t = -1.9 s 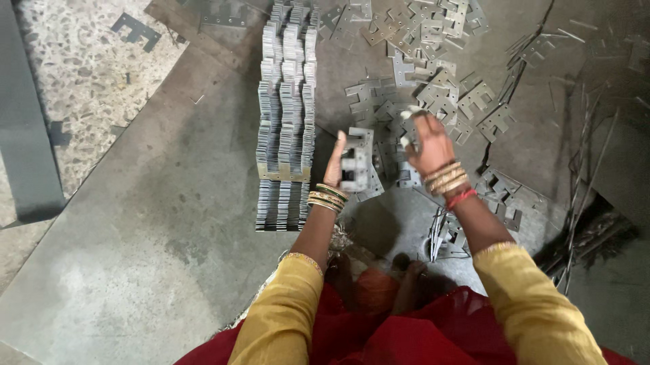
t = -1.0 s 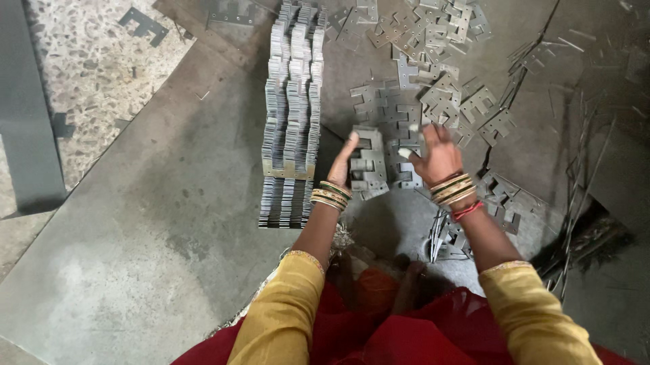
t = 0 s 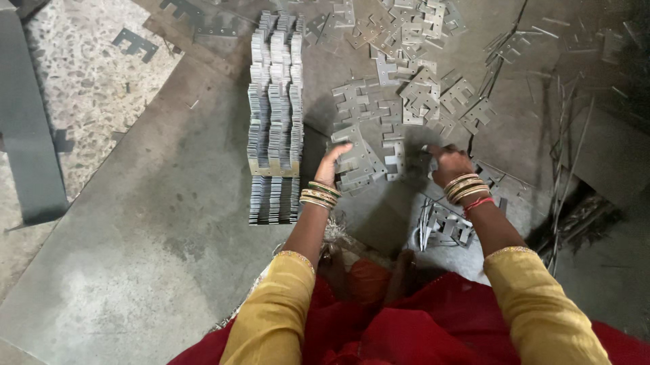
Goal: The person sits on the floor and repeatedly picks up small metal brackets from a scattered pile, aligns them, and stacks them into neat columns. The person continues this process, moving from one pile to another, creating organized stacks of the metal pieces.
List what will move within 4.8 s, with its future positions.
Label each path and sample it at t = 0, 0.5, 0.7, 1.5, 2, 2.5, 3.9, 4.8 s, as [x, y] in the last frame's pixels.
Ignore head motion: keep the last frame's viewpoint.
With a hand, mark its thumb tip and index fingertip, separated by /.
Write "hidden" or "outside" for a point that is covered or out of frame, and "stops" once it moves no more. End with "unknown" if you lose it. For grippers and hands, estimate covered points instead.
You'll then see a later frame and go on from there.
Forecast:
bunch of E-shaped metal plates: [356, 159] [351, 165] [349, 165] [343, 163] [343, 159] [334, 152] [354, 165] [347, 160]
left hand: [346, 145]/[352, 144] [341, 141]/[351, 142] [348, 147]/[355, 149] [339, 147]/[343, 143] [322, 128]/[341, 133] [323, 131]/[336, 136] [349, 146]/[358, 148] [335, 137]/[349, 147]
right hand: [438, 170]/[429, 147] [413, 149]/[412, 137] [397, 159]/[419, 146] [376, 158]/[378, 142] [379, 147]/[376, 138] [343, 114]/[360, 93] [391, 167]/[398, 144] [384, 135]/[408, 115]

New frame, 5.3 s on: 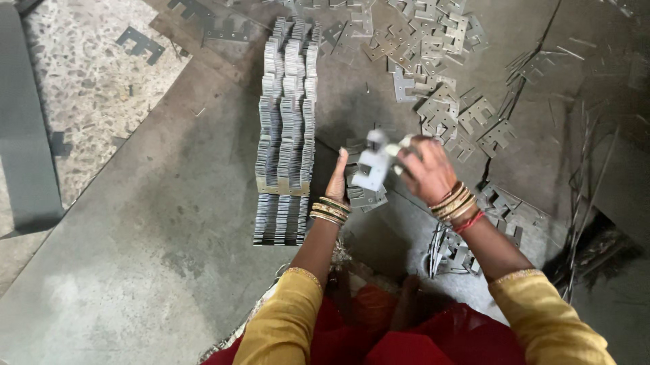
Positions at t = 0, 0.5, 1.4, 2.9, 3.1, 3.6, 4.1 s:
bunch of E-shaped metal plates: [366, 189] [358, 180] [363, 177] [376, 182] [383, 183] [378, 180] [368, 180]
left hand: [345, 152]/[362, 160] [357, 164]/[364, 164] [358, 161]/[369, 166] [368, 159]/[383, 165] [378, 165]/[386, 165] [373, 161]/[384, 164] [365, 161]/[375, 165]
right hand: [406, 172]/[405, 153] [389, 159]/[393, 150] [477, 126]/[481, 104] [452, 173]/[442, 153] [466, 192]/[452, 162] [452, 169]/[451, 160] [426, 127]/[419, 104]

